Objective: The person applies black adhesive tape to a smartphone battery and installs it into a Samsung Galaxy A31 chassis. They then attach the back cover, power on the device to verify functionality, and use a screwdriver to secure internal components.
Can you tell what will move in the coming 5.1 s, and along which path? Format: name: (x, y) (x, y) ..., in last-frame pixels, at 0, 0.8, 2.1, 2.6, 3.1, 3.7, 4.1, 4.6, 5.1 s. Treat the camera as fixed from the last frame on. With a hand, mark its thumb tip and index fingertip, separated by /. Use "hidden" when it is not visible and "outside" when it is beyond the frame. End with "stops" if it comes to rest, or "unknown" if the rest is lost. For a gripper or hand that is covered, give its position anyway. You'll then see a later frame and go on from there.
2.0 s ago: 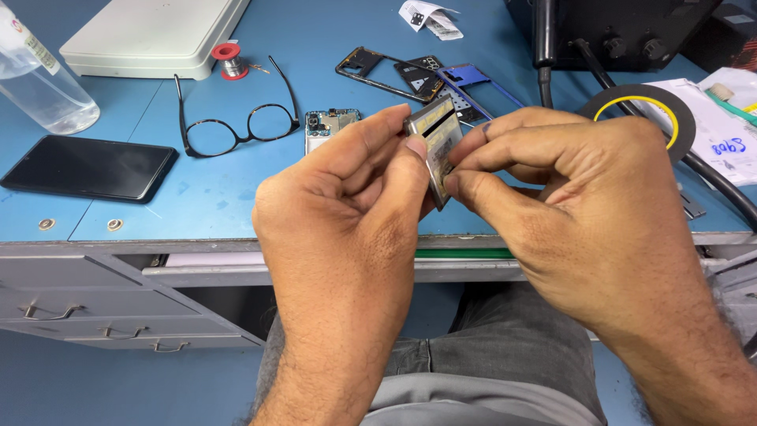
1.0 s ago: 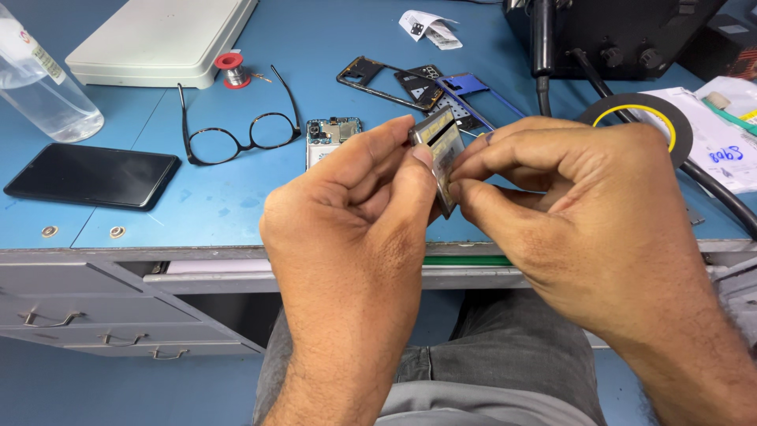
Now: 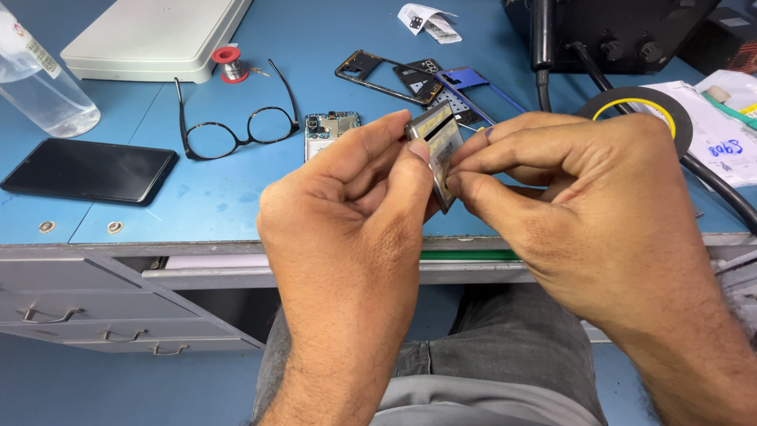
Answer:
silver phone battery: (439, 153) (427, 163) (453, 180) (480, 147) (479, 106) (499, 45) (420, 125) (416, 128) (404, 127)
Samsung Galaxy A31 phone: (331, 135) (331, 135) (331, 135) (331, 135) (386, 118) (387, 107) (391, 90) (392, 91) (403, 109)
left hand: (416, 145)/(406, 116) (393, 153)/(389, 130) (358, 108)/(354, 107) (393, 158)/(313, 120) (379, 118)/(395, 103) (434, 150)/(363, 77) (453, 166)/(357, 63) (447, 170)/(352, 67) (439, 146)/(375, 77)
right hand: (471, 176)/(454, 171) (445, 180)/(468, 173) (512, 155)/(444, 175) (511, 149)/(484, 145) (515, 104)/(475, 106) (510, 63)/(497, 47) (408, 157)/(428, 105) (403, 161)/(421, 107) (477, 92)/(468, 113)

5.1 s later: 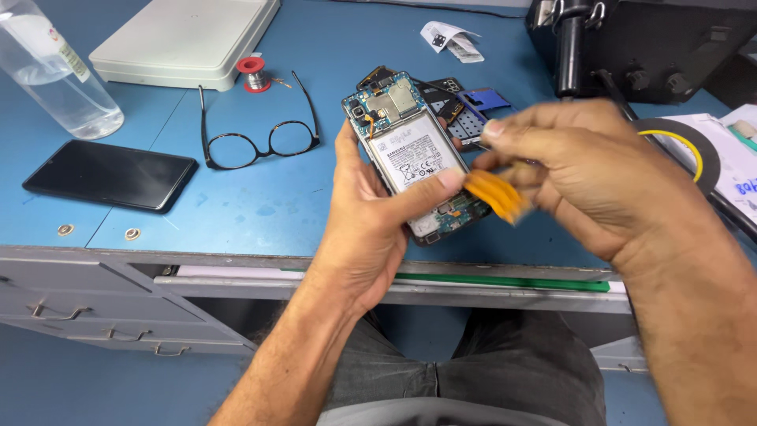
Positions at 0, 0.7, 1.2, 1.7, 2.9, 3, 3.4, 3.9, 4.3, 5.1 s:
silver phone battery: (415, 156) (415, 172) (417, 182) (412, 175) (425, 166) (427, 167) (435, 173) (441, 182) (439, 184) (431, 183)
Samsung Galaxy A31 phone: (416, 157) (414, 156) (419, 163) (418, 167) (435, 154) (438, 153) (449, 154) (456, 166) (455, 168) (458, 150)
left hand: (450, 180)/(388, 103) (403, 137)/(410, 104) (413, 141)/(414, 109) (453, 156)/(412, 105) (468, 162)/(426, 84) (472, 163)/(429, 83) (482, 172)/(441, 78) (500, 175)/(454, 84) (491, 183)/(453, 95) (471, 187)/(419, 63)
right hand: (491, 123)/(480, 143) (462, 163)/(442, 183) (470, 167)/(446, 185) (472, 118)/(447, 122) (479, 120)/(469, 123) (481, 118)/(479, 124) (492, 119)/(480, 101) (489, 122)/(472, 105) (512, 125)/(514, 127) (522, 135)/(504, 108)

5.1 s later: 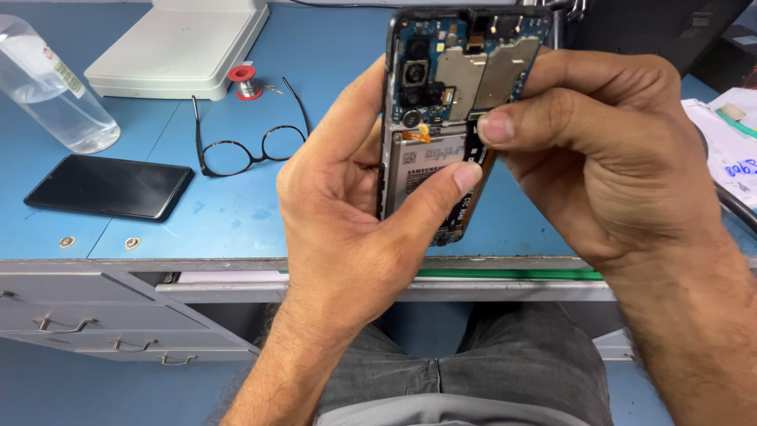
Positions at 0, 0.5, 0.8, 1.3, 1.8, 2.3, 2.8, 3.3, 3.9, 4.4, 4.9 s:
silver phone battery: (426, 169) (442, 199) (438, 198) (444, 196) (448, 215) (394, 190) (391, 171) (362, 154) (365, 151) (395, 155) (400, 161)
Samsung Galaxy A31 phone: (450, 133) (446, 174) (439, 170) (445, 161) (445, 178) (396, 183) (396, 162) (367, 145) (367, 144) (396, 146) (404, 153)
blue phone back frame: (498, 110) (498, 110) (498, 110) (498, 110) (498, 110) (498, 110) (498, 110) (495, 105) (510, 58) (395, 142) (404, 150)
left hand: (466, 171)/(409, 51) (401, 136)/(437, 108) (411, 135)/(430, 100) (409, 129)/(435, 98) (442, 164)/(435, 109) (392, 169)/(395, 148) (395, 180)/(412, 168) (360, 160)/(371, 128) (345, 141)/(378, 120) (323, 110)/(395, 103) (388, 160)/(409, 138)
right hand: (514, 118)/(494, 91) (491, 124)/(470, 131) (464, 121)/(434, 121) (453, 117)/(431, 106) (453, 134)/(437, 129) (445, 214)/(422, 226) (441, 208)/(421, 215) (500, 143)/(533, 122) (506, 83)/(578, 40) (388, 195)/(472, 139) (412, 203)/(474, 138)

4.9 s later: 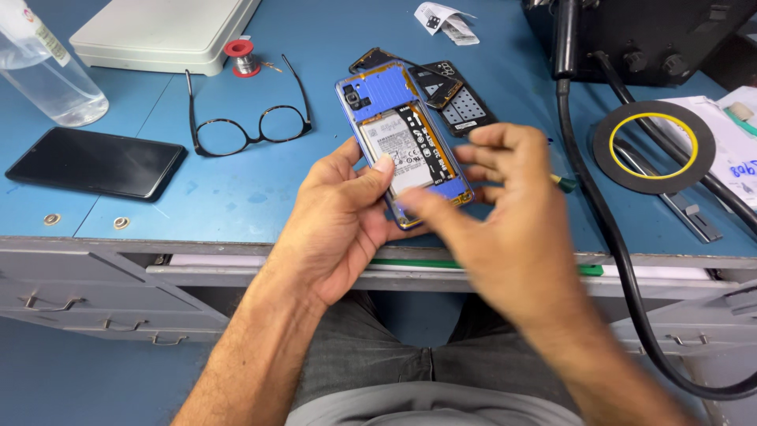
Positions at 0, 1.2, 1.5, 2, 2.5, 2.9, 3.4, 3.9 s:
silver phone battery: (400, 154) (404, 147) (411, 150) (421, 165) (426, 184) (419, 196) (423, 209) (444, 228)
Samsung Galaxy A31 phone: (405, 146) (407, 132) (416, 137) (429, 152) (431, 170) (425, 184) (428, 199) (447, 217)
blue phone back frame: (405, 143) (408, 130) (418, 134) (431, 152) (432, 170) (425, 183) (428, 199) (448, 218)
left hand: (387, 152)/(410, 130) (424, 199)/(426, 197) (430, 204)/(431, 205) (418, 185)/(422, 182) (425, 198)/(426, 194) (391, 162)/(401, 178) (397, 177)/(402, 192) (416, 192)/(422, 203)
right hand: (410, 199)/(477, 134) (471, 171)/(456, 190) (484, 154)/(459, 172) (488, 166)/(464, 180) (483, 164)/(461, 164) (476, 171)/(451, 182) (469, 149)/(442, 164) (459, 107)/(442, 134)

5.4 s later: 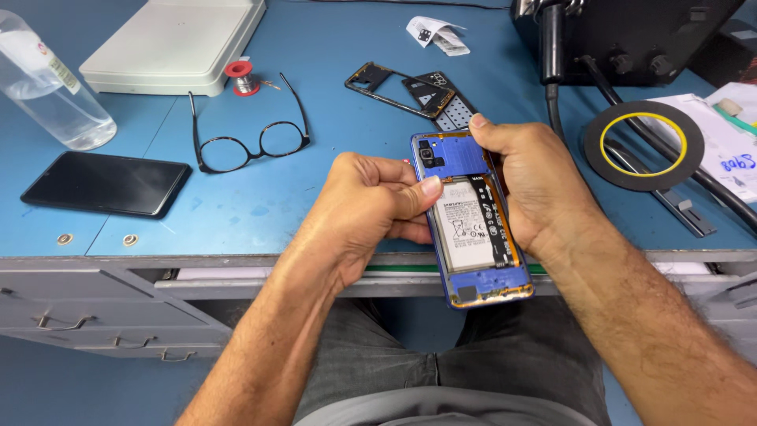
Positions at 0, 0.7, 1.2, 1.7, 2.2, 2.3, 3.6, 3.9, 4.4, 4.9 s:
silver phone battery: (465, 225) (425, 160) hidden hidden hidden hidden hidden hidden hidden hidden
Samsung Galaxy A31 phone: (472, 218) (427, 155) (438, 135) (415, 159) (410, 161) (414, 155) (440, 150) (433, 151) (431, 176) (450, 168)
blue phone back frame: (472, 218) (427, 155) (449, 129) (420, 147) (413, 140) (422, 139) (442, 119) (430, 114) (401, 183) (438, 169)
left hand: (442, 177)/(444, 195) (433, 185)/(428, 172) (428, 155)/(399, 149) (419, 135)/(359, 117) (394, 127)/(399, 129) (394, 134)/(401, 130) (424, 129)/(421, 122) (432, 132)/(425, 126) (398, 151)/(412, 150) (402, 137)/(380, 81)
right hand: (481, 113)/(461, 141) (466, 161)/(436, 179) (470, 128)/(436, 162) (443, 158)/(403, 189) (419, 173)/(395, 156) (436, 175)/(430, 147) (444, 138)/(448, 98) (451, 148)/(441, 113) (455, 169)/(454, 149) (478, 162)/(460, 153)

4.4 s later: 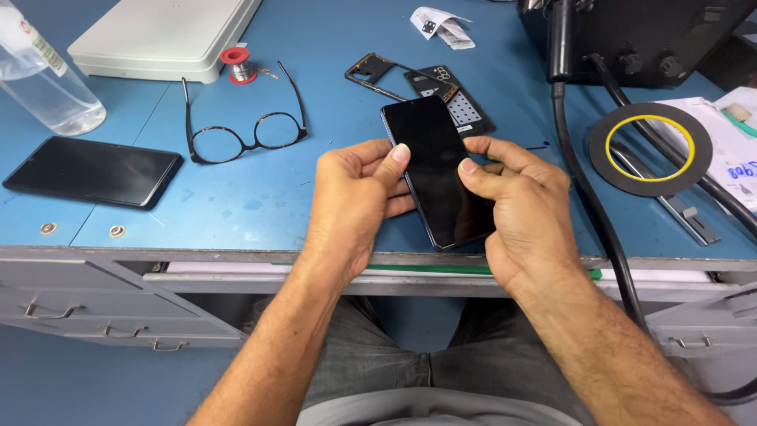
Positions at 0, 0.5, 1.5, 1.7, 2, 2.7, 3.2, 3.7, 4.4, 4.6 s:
Samsung Galaxy A31 phone: (438, 172) (457, 163) (449, 166) (444, 186) (424, 199) (431, 193) (421, 187) (316, 176) (359, 201) (367, 205)
blue phone back frame: (406, 178) (444, 165) (434, 169) (416, 186) (388, 197) hidden hidden hidden hidden hidden
small black SIM tray: hidden (429, 158) hidden hidden hidden hidden hidden (439, 163) (442, 137) (459, 104)
left hand: (405, 144)/(419, 143) (410, 130)/(388, 69) (416, 140)/(413, 98) (430, 177)/(434, 172) (409, 192)/(422, 187) (413, 187)/(427, 182) (407, 180)/(412, 170) (326, 180)/(319, 138) (358, 219)/(366, 147) (360, 228)/(377, 155)
right hand: (463, 165)/(462, 144) (487, 159)/(468, 148) (484, 163)/(466, 151) (473, 170)/(466, 157) (452, 187)/(447, 170) (453, 187)/(453, 165) (450, 181)/(456, 160) (442, 173)/(437, 154) (447, 155)/(450, 138) (464, 118)/(471, 103)

